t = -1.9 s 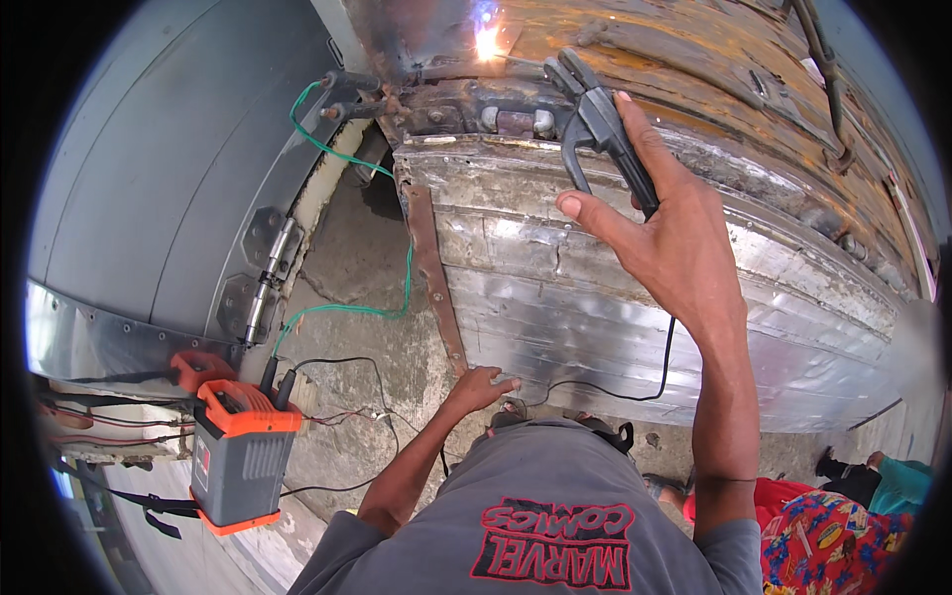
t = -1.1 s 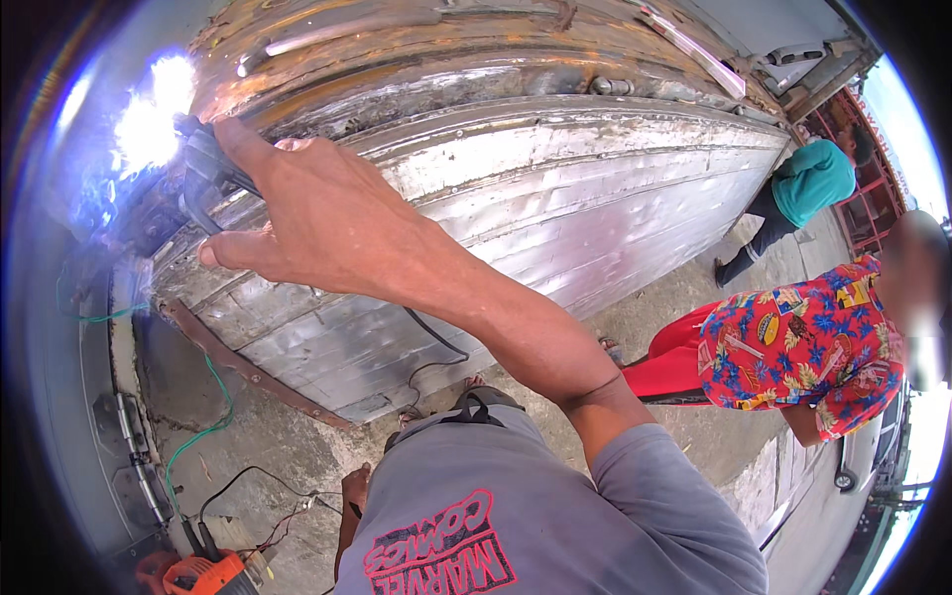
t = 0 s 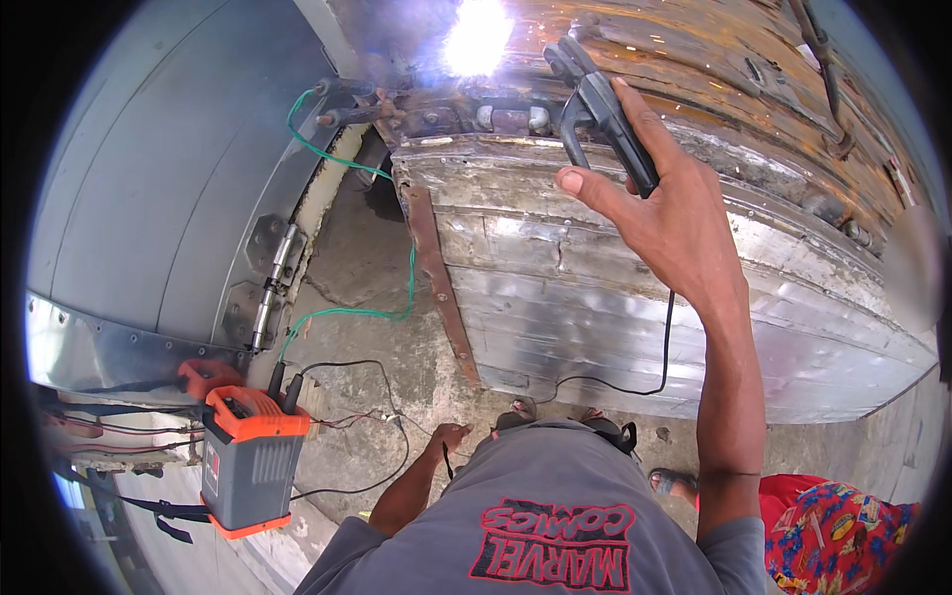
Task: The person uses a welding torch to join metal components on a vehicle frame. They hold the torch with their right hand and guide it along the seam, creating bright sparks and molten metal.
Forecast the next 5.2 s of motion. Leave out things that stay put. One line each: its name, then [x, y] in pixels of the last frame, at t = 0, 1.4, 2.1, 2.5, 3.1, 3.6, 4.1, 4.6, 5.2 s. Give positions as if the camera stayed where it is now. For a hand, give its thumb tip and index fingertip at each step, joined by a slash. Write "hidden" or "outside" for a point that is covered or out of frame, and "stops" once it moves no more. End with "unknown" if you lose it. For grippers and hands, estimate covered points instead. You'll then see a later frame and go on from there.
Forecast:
left hand: [471, 425]/[458, 440] [460, 426]/[473, 431] [475, 430]/[469, 443] [471, 433]/[469, 441] [470, 431]/[473, 439] [477, 427]/[473, 442] [479, 426]/[473, 445] [468, 431]/[480, 432] [484, 431]/[471, 445]

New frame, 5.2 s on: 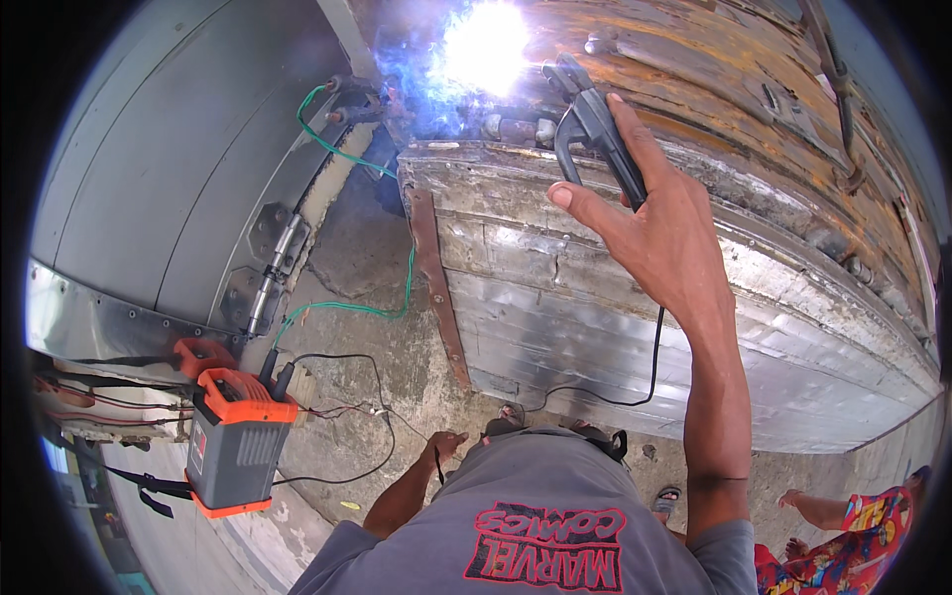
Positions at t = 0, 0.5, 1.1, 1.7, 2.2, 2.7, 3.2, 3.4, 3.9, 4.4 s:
black welding electrode holder: [593, 118] [593, 116] [615, 114] [594, 115] [589, 117] [586, 114] [583, 112] [583, 112] [584, 110] [614, 105]

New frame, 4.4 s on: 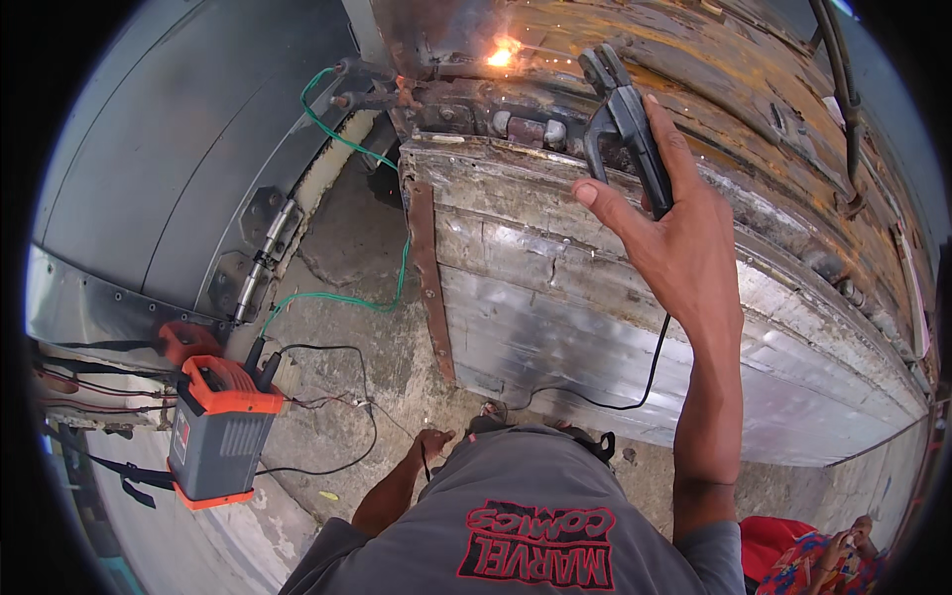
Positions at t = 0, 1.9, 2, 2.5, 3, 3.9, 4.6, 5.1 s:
black welding electrode holder: [628, 116] [587, 125] [586, 124] [577, 119] [568, 121] [592, 127] [622, 150] [647, 163]
left hand: [457, 433]/[447, 446] [456, 440]/[449, 446] [460, 442]/[446, 450] [454, 425]/[442, 443] [453, 427]/[439, 439] [449, 423]/[440, 435] [448, 417]/[440, 423] [452, 417]/[446, 423]
right hand: [573, 193]/[647, 119] [540, 200]/[612, 117] [539, 197]/[611, 112] [536, 193]/[606, 111] [525, 195]/[601, 116] [531, 195]/[624, 121] [557, 220]/[652, 150] [576, 229]/[677, 159]

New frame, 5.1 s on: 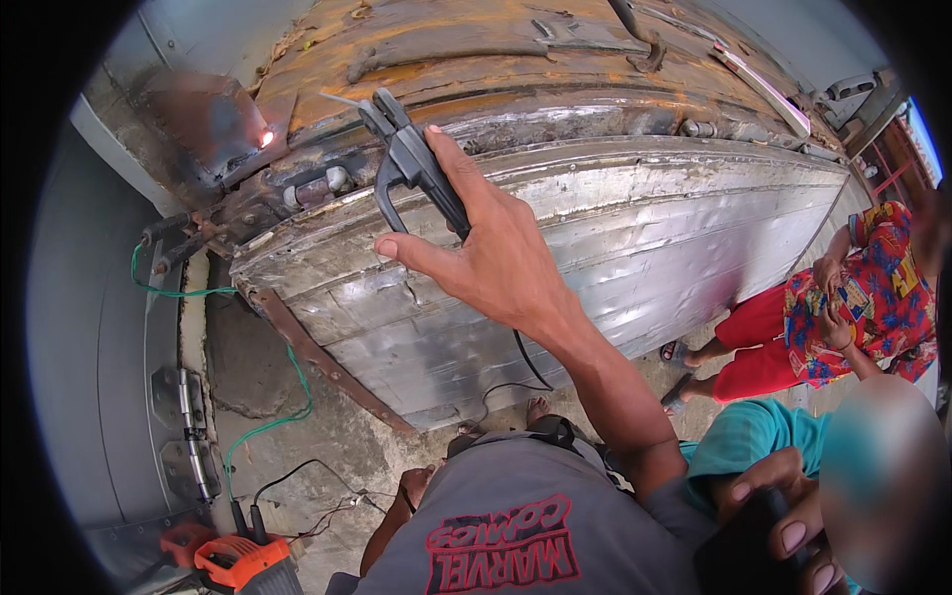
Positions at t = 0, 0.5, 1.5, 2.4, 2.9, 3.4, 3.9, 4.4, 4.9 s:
black welding electrode holder: [412, 155] [418, 155] [342, 176] [334, 178] stops
left hand: [435, 462]/[435, 470] [430, 455]/[435, 464] [430, 467]/[438, 473] [444, 483]/[445, 490] [450, 493]/[449, 482] stops
right hand: [383, 254]/[441, 131] [387, 253]/[447, 134] [334, 265]/[374, 151] [325, 267]/[361, 150] stops

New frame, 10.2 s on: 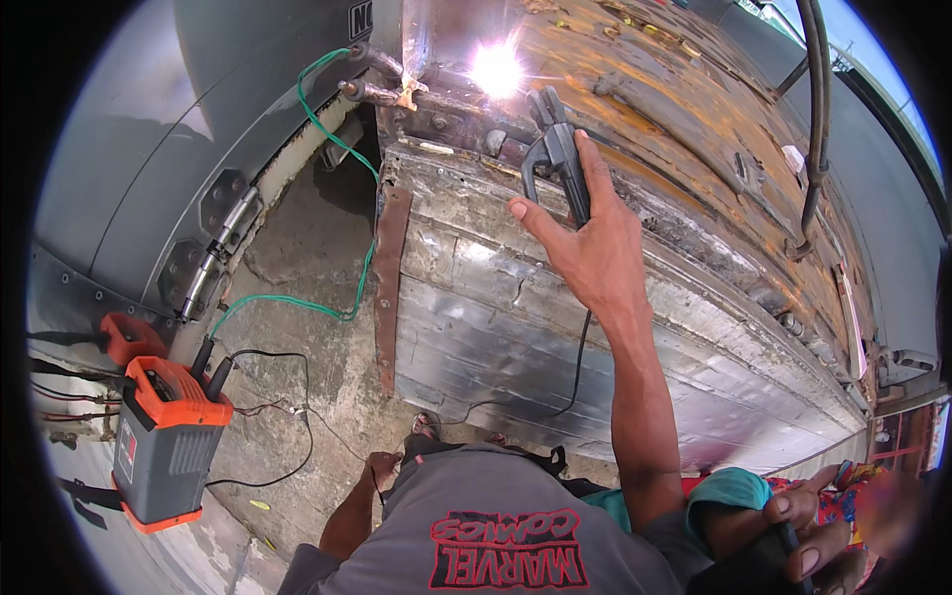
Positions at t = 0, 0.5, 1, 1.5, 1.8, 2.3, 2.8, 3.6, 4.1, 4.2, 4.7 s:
black welding electrode holder: [562, 149] [558, 148] [555, 146] [550, 145] [554, 142] [553, 143] [554, 144] [550, 142] [546, 141] stops
right hand: [512, 207]/[582, 145] [509, 206]/[578, 145] [506, 205]/[575, 141] [501, 203]/[570, 143] [503, 202]/[574, 143] [503, 199]/[571, 144] [504, 200]/[572, 142] [501, 201]/[570, 140] stops

